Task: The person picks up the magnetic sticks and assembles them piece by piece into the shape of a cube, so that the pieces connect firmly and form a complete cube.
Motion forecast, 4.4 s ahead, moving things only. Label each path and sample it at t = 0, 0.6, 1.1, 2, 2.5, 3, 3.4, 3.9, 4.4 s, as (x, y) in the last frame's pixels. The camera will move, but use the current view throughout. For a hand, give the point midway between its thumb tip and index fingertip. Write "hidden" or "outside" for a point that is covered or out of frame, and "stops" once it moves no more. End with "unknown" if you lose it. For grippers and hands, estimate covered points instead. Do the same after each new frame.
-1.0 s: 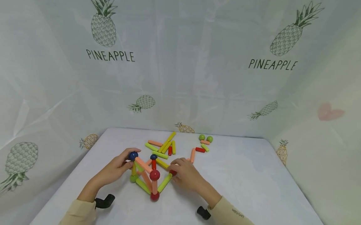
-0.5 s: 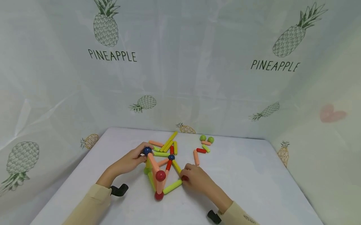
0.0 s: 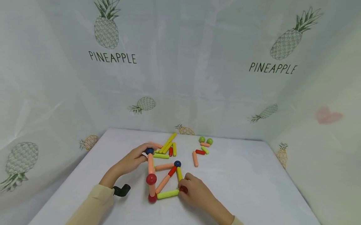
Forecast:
magnetic stick cube frame: (162, 177) (160, 177) (159, 175) (160, 169) stops
long peach magnetic stick: hidden hidden hidden hidden hidden (196, 181) (200, 182) (168, 171) (160, 171)
left hand: (152, 155) (150, 169) (148, 183) (146, 173) (146, 173) (146, 173) (147, 173) (147, 175) (150, 177)
right hand: (179, 194) (177, 194) (175, 191) (178, 188) (178, 188) (194, 179) (201, 183) (169, 175) (159, 173)

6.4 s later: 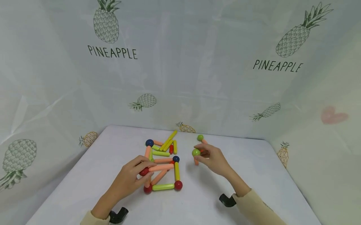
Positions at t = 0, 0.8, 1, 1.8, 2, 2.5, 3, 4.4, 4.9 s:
green magnetic ball: (196, 153) (178, 166) stops
long peach magnetic stick: (196, 160) (196, 160) (196, 160) (196, 160) (196, 160) (196, 158) (195, 157) (180, 177) (179, 178)
left hand: (154, 173) (154, 173) (154, 173) (171, 170) (172, 171) stops
right hand: (196, 155) (178, 169) (178, 169) (179, 170) (179, 170) (188, 162) (198, 155) (180, 181) (179, 181)

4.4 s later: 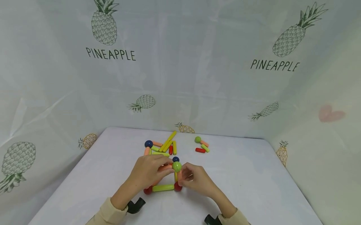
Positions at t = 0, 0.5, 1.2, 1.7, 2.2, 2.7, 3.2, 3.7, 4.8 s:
green magnetic ball: (177, 166) (177, 168) (178, 169) (181, 167) stops
short red magnetic stick: (200, 150) (200, 150) (200, 150) (200, 150) (200, 150) (200, 150) (201, 151) (199, 159) (165, 181)
left hand: (173, 171) (174, 172) (172, 173) (169, 173) (158, 175) (157, 177) (156, 178) (154, 177) (152, 175)
right hand: (179, 181) (178, 182) (178, 182) (182, 180) (183, 179) (197, 160) (201, 155) (202, 162) (165, 185)

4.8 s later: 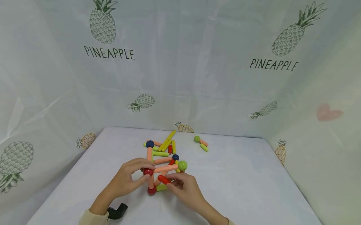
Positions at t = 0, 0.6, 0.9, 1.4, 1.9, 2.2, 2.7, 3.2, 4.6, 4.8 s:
long yellow magnetic stick: (174, 147) (174, 147) (174, 147) (174, 147) (174, 147) (174, 147) (176, 146) (181, 151) (190, 183) (182, 184)
right hand: (165, 185) (160, 183) (160, 183) (165, 184) (191, 161) (179, 154) (177, 154) (181, 154) (189, 186) (181, 188)

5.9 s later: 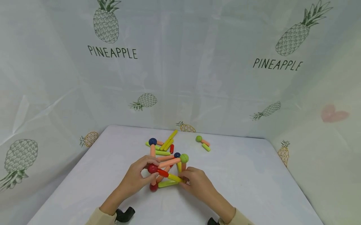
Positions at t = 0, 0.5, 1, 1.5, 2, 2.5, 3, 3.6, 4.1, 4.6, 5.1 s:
long peach magnetic stick: (169, 162) (168, 162) (168, 162) (167, 165) (166, 167) (165, 169) (161, 168) (156, 162) (154, 160) (152, 157) (151, 157)
green magnetic ball: (184, 158) (183, 157) (182, 156) (184, 163) (183, 167) (182, 171) (173, 179) (163, 174) (161, 174) (159, 173) (157, 174)
long peach magnetic stick: (184, 167) (183, 166) (183, 169) (183, 174) (182, 176) (181, 181) (172, 189) (163, 185) (162, 185) stops
short red magnetic stick: (163, 173) (161, 173) (162, 172) (160, 172) (159, 173) (158, 173) (156, 170) (152, 164) hidden hidden hidden
long yellow magnetic stick: (175, 179) (173, 177) (174, 177) (172, 177) (171, 177) (170, 181) (163, 183) (157, 179) (156, 180) hidden hidden
left hand: (158, 172) (157, 172) (158, 172) (157, 172) (157, 171) (157, 171) (155, 164) (153, 160) (158, 170) (161, 177) (161, 179)
right hand: (178, 184) (177, 182) (184, 174) (182, 181) (181, 182) (180, 191) (171, 199) (162, 194) (160, 192) (160, 190) (182, 178)

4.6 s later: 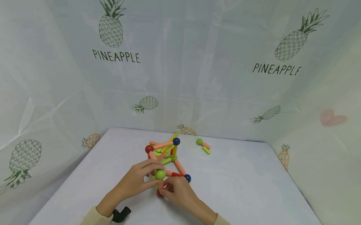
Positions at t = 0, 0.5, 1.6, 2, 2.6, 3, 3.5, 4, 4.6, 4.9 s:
magnetic stick cube frame: (166, 167) (167, 167) (173, 167) stops
long peach magnetic stick: (153, 159) (152, 158) (160, 156) stops
long yellow magnetic stick: (169, 147) (169, 147) (169, 147) hidden hidden hidden hidden hidden (186, 148) (196, 148)
right hand: (160, 192) (182, 180) (197, 171) (202, 142) (202, 147) (202, 148) (187, 150) (174, 152) (190, 151) (200, 149)

